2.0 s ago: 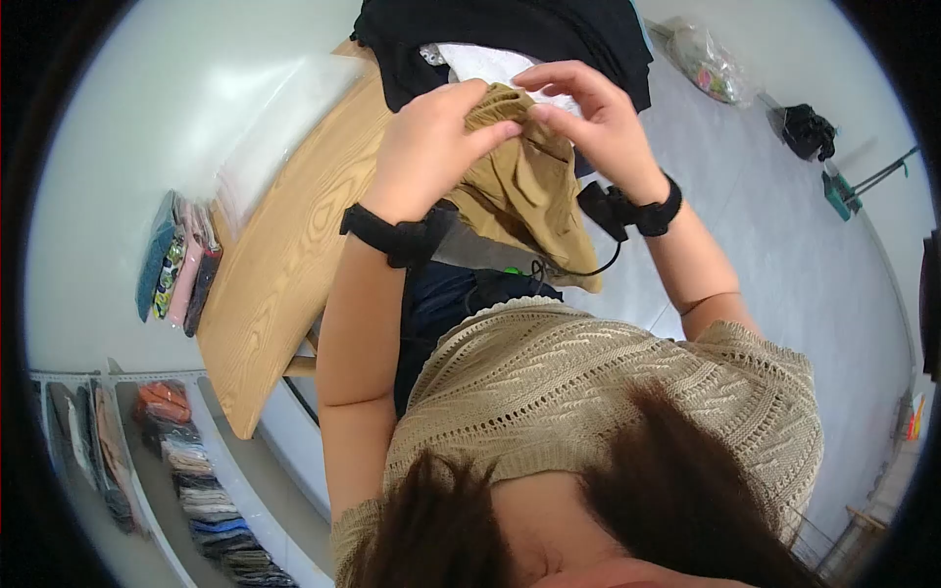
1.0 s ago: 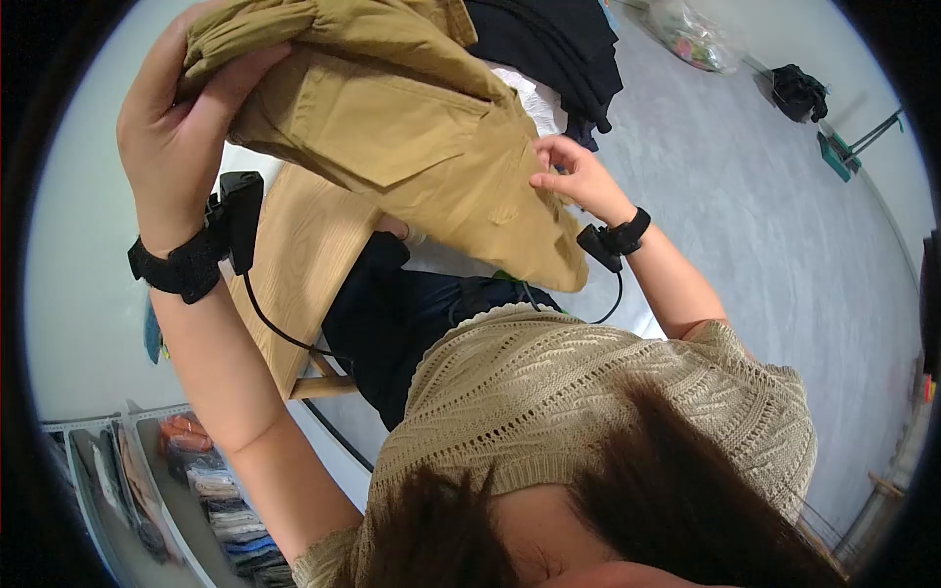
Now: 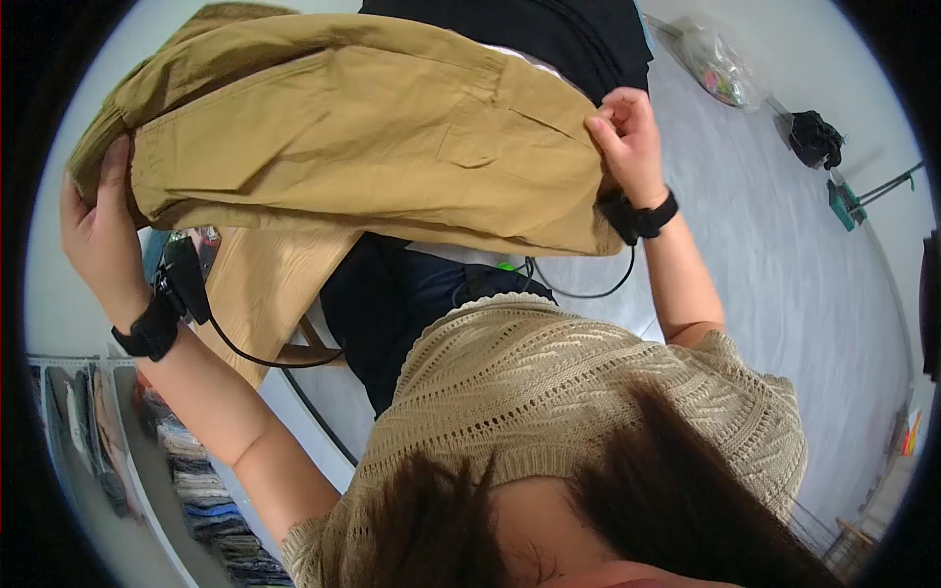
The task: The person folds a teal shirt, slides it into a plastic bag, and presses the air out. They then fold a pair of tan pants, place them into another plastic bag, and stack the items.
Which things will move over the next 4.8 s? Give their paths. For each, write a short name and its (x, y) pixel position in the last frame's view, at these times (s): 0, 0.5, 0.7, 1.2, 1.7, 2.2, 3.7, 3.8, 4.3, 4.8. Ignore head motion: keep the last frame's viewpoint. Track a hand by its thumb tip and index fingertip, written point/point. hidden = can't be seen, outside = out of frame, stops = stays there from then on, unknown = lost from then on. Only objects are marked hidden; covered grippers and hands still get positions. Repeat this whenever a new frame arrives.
tan pants: (382, 140) (309, 180) (261, 208) (264, 256) (270, 226) (302, 222) (317, 217) (306, 214) (309, 219) (272, 248)
left hand: (117, 147)/(111, 134) (104, 266)/(103, 262) (130, 320)/(130, 317) (188, 350)/(186, 354) (208, 250)/(203, 235) (311, 178)/(316, 158) (242, 231)/(240, 229) (243, 219)/(239, 208) (289, 265)/(271, 216) (279, 278)/(257, 230)
right hand: (584, 124)/(598, 109) (588, 75)/(583, 65) (525, 43)/(522, 41) (343, 86)/(356, 84) (361, 82)/(362, 77) (360, 99)/(366, 94) (338, 84)/(339, 85) (325, 91)/(324, 90) (356, 134)/(346, 105) (337, 189)/(306, 177)

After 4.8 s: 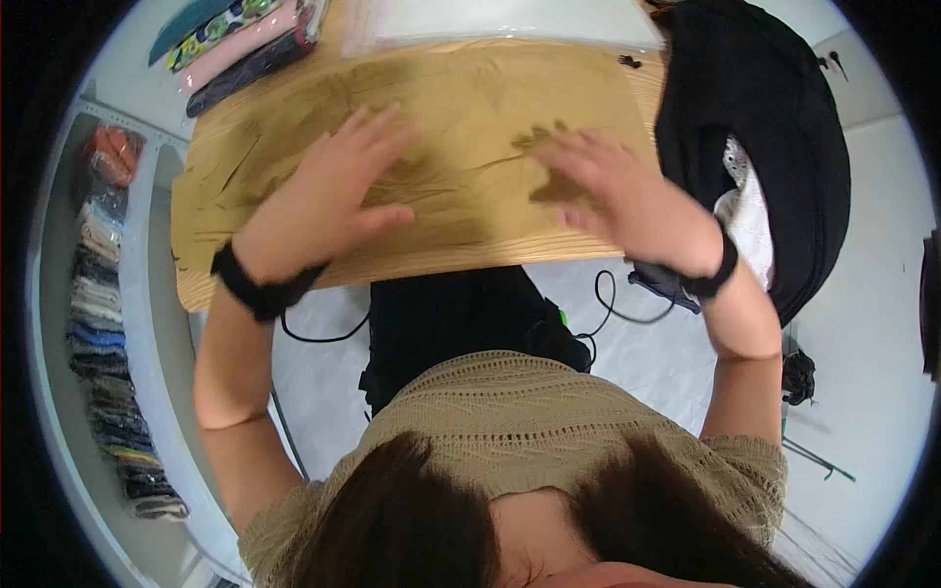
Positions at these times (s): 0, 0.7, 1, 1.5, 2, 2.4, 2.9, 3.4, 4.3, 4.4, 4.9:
tan pants: (426, 159) (426, 159) (426, 159) (426, 159) (426, 159) (426, 159) (416, 170) (403, 174) (432, 170) (432, 170) (382, 151)
left hand: (390, 225)/(408, 126) (324, 258)/(295, 195) (370, 222)/(352, 161) (279, 197)/(271, 164) (350, 173)/(362, 121) (363, 290)/(366, 211) unknown
right hand: (569, 207)/(547, 145) (598, 229)/(605, 212) (452, 252)/(442, 197) (536, 266)/(544, 203) (584, 242)/(599, 192) (658, 151)/(652, 149) (617, 106)/(618, 106) (604, 117)/(589, 118) (668, 179)/(643, 141) (678, 167)/(650, 126) (389, 121)/(388, 92)

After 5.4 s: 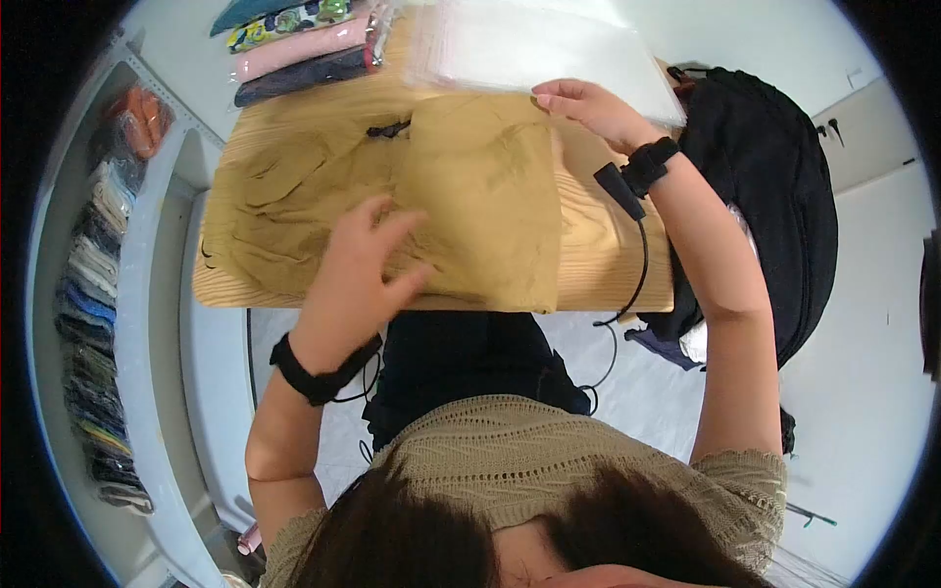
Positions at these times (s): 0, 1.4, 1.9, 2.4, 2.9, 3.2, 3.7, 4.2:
tan pants: (419, 203) (423, 207) (422, 201) (431, 195) (431, 195) (383, 218) (395, 233) (472, 231)
left hand: (411, 270)/(413, 214) (426, 108)/(419, 110) (420, 96)/(411, 99) (499, 142)/(516, 119) (285, 145)/(269, 111) (237, 251)/(216, 245) (189, 187)/(195, 171) (433, 208)/(408, 137)
right hand: (538, 100)/(533, 98) (534, 320)/(512, 265) (543, 313)/(514, 273) (543, 313)/(514, 273) (538, 313)/(510, 273) (545, 309)/(510, 278) (543, 313)/(512, 278) (559, 294)/(539, 260)

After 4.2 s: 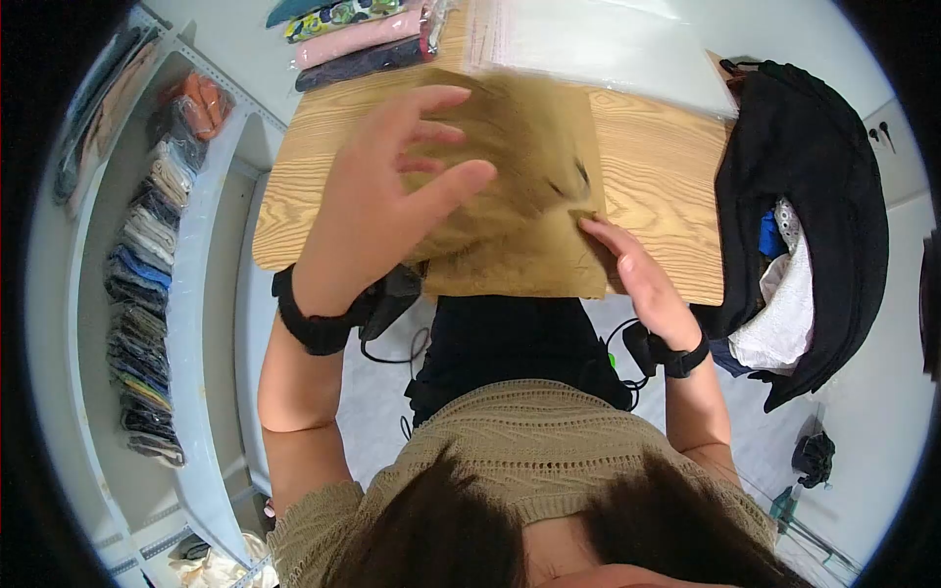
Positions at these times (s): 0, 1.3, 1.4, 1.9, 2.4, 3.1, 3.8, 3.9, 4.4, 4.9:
tan pants: (507, 191) (516, 202) (522, 202) (519, 198) (526, 205) (663, 239) (668, 238) (667, 236) (746, 328) (793, 361)
clear plastic bag: hidden hidden hidden hidden hidden hidden (629, 46) (630, 46) (602, 137) (598, 179)
left hand: (470, 168)/(449, 108) (449, 269)/(455, 208) (446, 268)/(460, 212) (442, 271)/(453, 264) (439, 263)/(441, 260) (521, 64)/(520, 56) (540, 69)/(524, 69) (540, 68)/(522, 69) (606, 191)/(590, 184) (569, 244)/(563, 197)
right hand: (602, 272)/(585, 238) (589, 198)/(582, 193) (598, 195)/(599, 187) (607, 151)/(581, 158) (588, 202)/(566, 194) (724, 282)/(718, 260) (721, 281)/(716, 258) (720, 281)/(716, 257) (801, 379)/(800, 353) (831, 427)/(830, 401)

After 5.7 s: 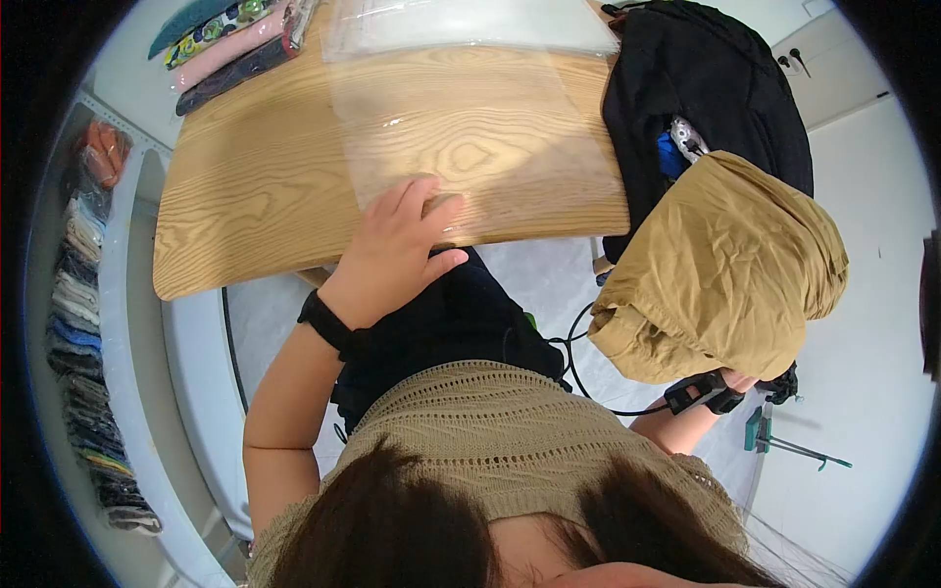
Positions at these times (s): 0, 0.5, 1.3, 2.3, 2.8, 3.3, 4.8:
tan pants: (720, 272) (594, 269) (522, 207) (523, 165) (525, 155) (506, 168) (453, 130)
clear plastic bag: (470, 144) (427, 123) (455, 89) (450, 109) (443, 106) (435, 110) (448, 76)
left hand: (455, 257)/(459, 201) (421, 176)/(437, 141) (414, 189)/(442, 145) (407, 189)/(400, 190) (415, 187)/(412, 183) (410, 191)/(407, 187) (504, 233)/(501, 204)
right hand: (773, 338)/(777, 306) (695, 287)/(672, 224) (609, 184)/(571, 184) (509, 249)/(507, 196) (460, 169)/(464, 171) (589, 198)/(595, 184) (508, 145)/(481, 141)

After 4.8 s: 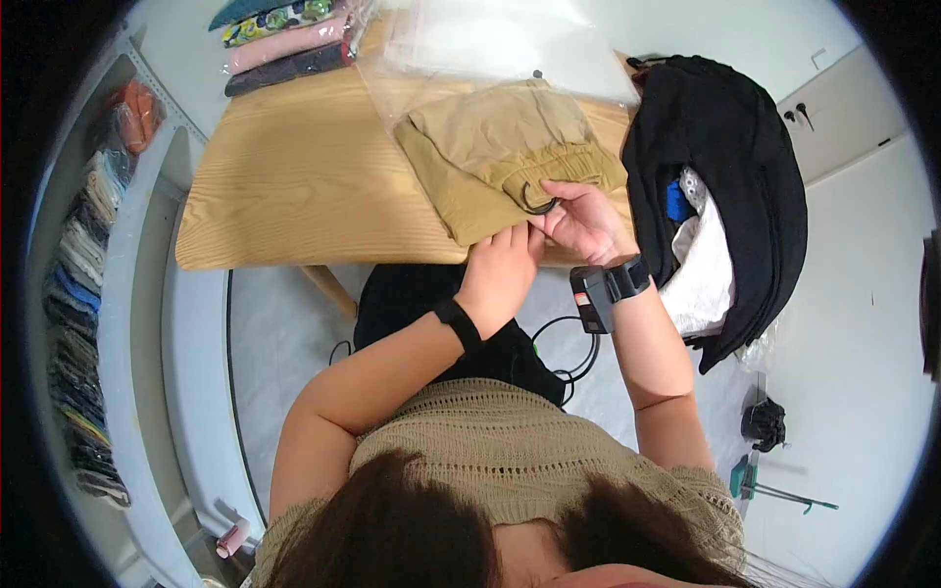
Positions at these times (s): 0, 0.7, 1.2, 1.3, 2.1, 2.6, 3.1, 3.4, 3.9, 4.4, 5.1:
tan pants: (500, 159) (497, 151) (472, 126) (468, 114) (455, 96) (465, 99) (458, 102) (458, 102) (467, 102) (464, 110) (468, 117)
clear plastic bag: (493, 110) (497, 116) (486, 139) (483, 134) (477, 144) (482, 152) (474, 154) (461, 151) (478, 169) (471, 175) (472, 176)
left hand: (529, 258)/(529, 231) (523, 264)/(524, 239) (513, 293)/(509, 261) (513, 294)/(511, 259) (496, 298)/(504, 260) (488, 302)/(489, 274) (479, 312)/(476, 292) (379, 326)/(393, 291) (435, 138)/(436, 93) unknown
right hand: (544, 179)/(519, 172) (527, 181)/(507, 173) (492, 159)/(479, 154) (485, 143)/(473, 136) (476, 120)/(466, 117) (503, 120)/(505, 115) (508, 149)/(494, 146) (588, 268)/(562, 268) (511, 147)/(502, 113) (516, 152)/(503, 116) (598, 247)/(591, 218)

